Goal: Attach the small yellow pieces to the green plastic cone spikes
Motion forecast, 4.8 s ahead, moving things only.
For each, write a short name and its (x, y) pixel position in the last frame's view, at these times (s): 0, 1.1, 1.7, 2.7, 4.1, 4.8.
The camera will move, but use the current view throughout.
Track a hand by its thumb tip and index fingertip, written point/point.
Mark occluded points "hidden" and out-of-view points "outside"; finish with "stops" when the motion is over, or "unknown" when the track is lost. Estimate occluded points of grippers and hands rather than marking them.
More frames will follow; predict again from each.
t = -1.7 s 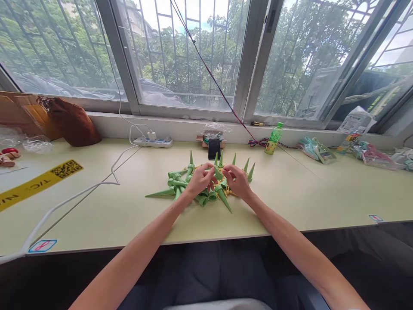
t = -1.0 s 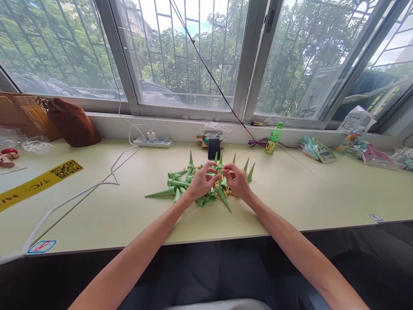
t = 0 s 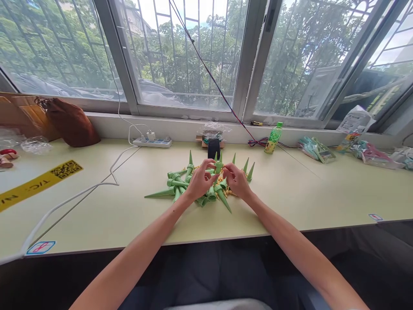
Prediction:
left hand: (219, 175)/(216, 164) (215, 165)/(214, 171) (217, 165)/(216, 171) (220, 172)/(218, 167) (215, 166)/(216, 170) (219, 170)/(217, 169)

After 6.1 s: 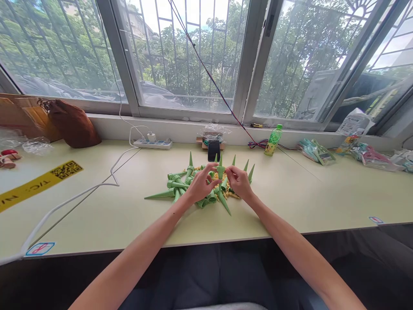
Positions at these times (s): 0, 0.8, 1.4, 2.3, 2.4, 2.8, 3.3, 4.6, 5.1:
left hand: (222, 180)/(219, 166) (216, 168)/(216, 170) (216, 166)/(216, 170) (218, 169)/(216, 168) (219, 170)/(216, 168) (220, 172)/(216, 167) (221, 175)/(217, 167) stops

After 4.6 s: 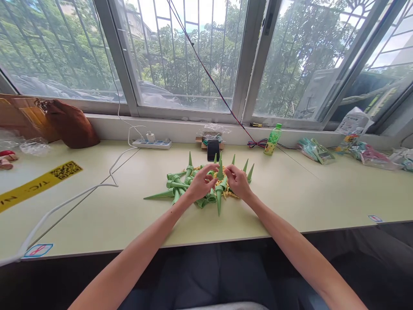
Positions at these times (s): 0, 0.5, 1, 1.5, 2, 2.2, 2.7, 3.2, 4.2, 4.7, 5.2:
left hand: (220, 179)/(221, 168) (221, 176)/(222, 171) (224, 178)/(223, 177) (225, 180)/(218, 178) (223, 181)/(219, 171) (223, 180)/(219, 170) (222, 179)/(220, 173) (222, 179)/(220, 170) (220, 176)/(218, 165) (218, 172)/(221, 173) (224, 180)/(221, 176)

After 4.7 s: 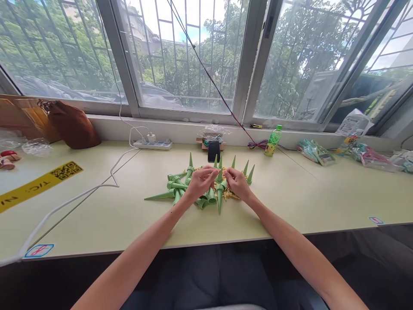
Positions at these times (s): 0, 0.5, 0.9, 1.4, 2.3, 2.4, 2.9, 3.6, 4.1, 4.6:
left hand: (218, 173)/(221, 174) (225, 181)/(221, 177) (227, 184)/(222, 180) (226, 188)/(222, 175) (220, 180)/(219, 170) (221, 181)/(219, 171) (220, 173)/(219, 170) (222, 177)/(217, 166) (222, 178)/(220, 166) (219, 173)/(221, 175)

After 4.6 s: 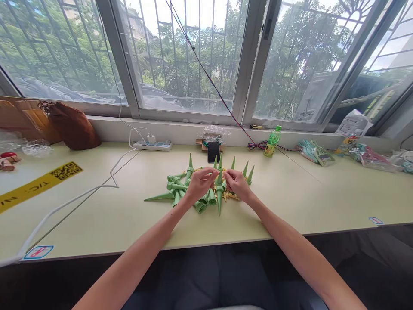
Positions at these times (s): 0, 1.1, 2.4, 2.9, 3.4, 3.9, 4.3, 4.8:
green plastic cone spike: (219, 177) (223, 177) (225, 173) (226, 171) (221, 179) (219, 176) stops
left hand: (219, 174)/(220, 175) (228, 188)/(221, 182) (218, 182)/(222, 176) (218, 173)/(215, 178) (219, 172)/(216, 186) (223, 179)/(215, 186) (223, 180)/(219, 184) (223, 182)/(218, 186)
right hand: (223, 172)/(225, 180) (227, 169)/(229, 177) (227, 170)/(229, 177) (231, 166)/(230, 173) (225, 171)/(224, 177) (223, 173)/(226, 179) stops

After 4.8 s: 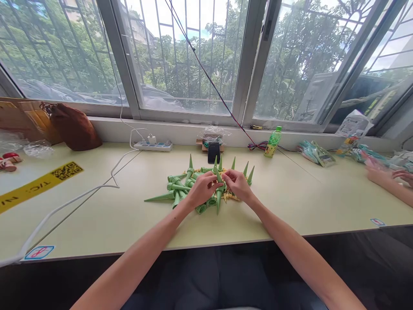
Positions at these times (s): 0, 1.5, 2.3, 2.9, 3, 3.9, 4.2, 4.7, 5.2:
left hand: (223, 183)/(219, 187) (221, 183)/(223, 178) (222, 178)/(215, 189) (223, 179)/(220, 180) (223, 178)/(219, 180) (222, 178)/(218, 180) (222, 180)/(219, 181) (221, 182)/(224, 181) (219, 177)/(219, 173)
right hand: (222, 175)/(224, 180) (224, 172)/(225, 177) (225, 172)/(226, 175) (225, 172)/(223, 172) (225, 172)/(223, 172) (224, 172)/(222, 174) (226, 170)/(225, 177) (225, 172)/(229, 181) (228, 168)/(230, 178)

